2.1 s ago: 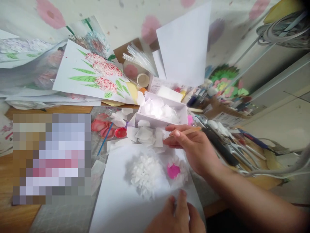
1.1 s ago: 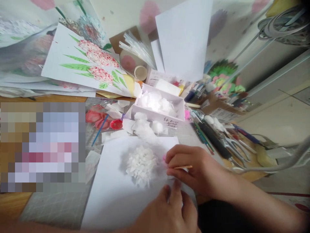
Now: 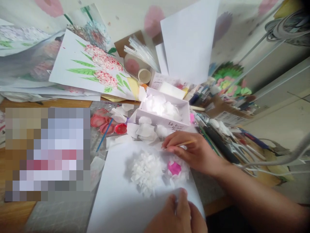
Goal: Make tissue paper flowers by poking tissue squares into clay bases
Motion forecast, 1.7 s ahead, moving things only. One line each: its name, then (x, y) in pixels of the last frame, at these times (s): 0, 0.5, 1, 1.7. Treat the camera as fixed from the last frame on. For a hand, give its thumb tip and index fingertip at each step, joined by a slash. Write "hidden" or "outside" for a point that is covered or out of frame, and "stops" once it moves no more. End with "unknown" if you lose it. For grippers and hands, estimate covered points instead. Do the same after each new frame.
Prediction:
thin wooden stick: (184, 144) (195, 158) (202, 159) (187, 167)
white tissue square: (158, 148) (176, 174) (176, 176) (178, 181)
right hand: (170, 149)/(169, 153) (178, 162)/(177, 168) (183, 162)/(182, 164) (173, 171)/(175, 177)

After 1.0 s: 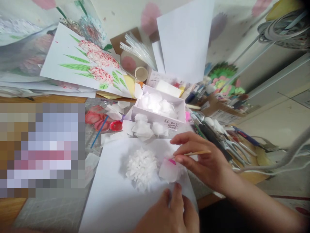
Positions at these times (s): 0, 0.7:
thin wooden stick: (195, 153) (181, 162)
right hand: (177, 157)/(176, 159) (167, 166)/(169, 172)

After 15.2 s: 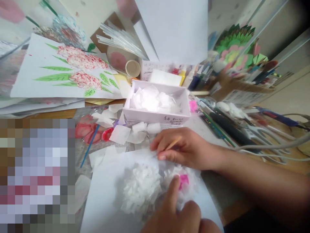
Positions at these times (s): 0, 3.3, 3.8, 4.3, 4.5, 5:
thin wooden stick: (171, 144) (236, 176) (188, 172) (200, 141) (189, 140) (243, 215)
white tissue square: hidden (185, 186) (178, 190) hidden hidden hidden
white tissue square: hidden (165, 147) (165, 147) (165, 147) (163, 148) (180, 171)
right hand: (158, 157)/(163, 160) (206, 202)/(202, 201) (177, 181)/(179, 187) (184, 151)/(191, 160) (175, 149)/(177, 153) (209, 219)/(202, 217)

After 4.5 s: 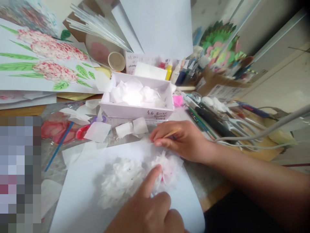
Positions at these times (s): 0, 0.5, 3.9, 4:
thin wooden stick: (170, 134) (213, 204) (197, 145) (191, 150)
white tissue square: (148, 144) (162, 166) hidden hidden
left hand: (181, 220)/outside (194, 225)/(173, 221) unknown
right hand: (155, 144)/(158, 148) (181, 212)/(175, 210) (183, 161)/(193, 171) (178, 163)/(187, 171)

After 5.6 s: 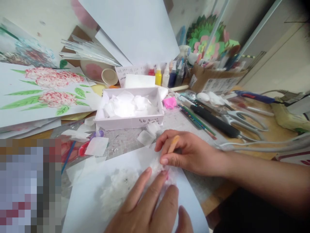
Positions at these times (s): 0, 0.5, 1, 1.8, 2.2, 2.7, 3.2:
thin wooden stick: (172, 146) (178, 115) (186, 117) (177, 154) (166, 148) (159, 140) (161, 144)
white tissue square: (154, 129) (154, 129) (162, 128) (159, 169) (154, 169) hidden hidden
right hand: (160, 160)/(170, 166) (161, 120)/(162, 129) (167, 122)/(168, 128) (160, 167)/(161, 171) (153, 156)/(160, 164) (147, 150)/(151, 157) (152, 156)/(156, 161)

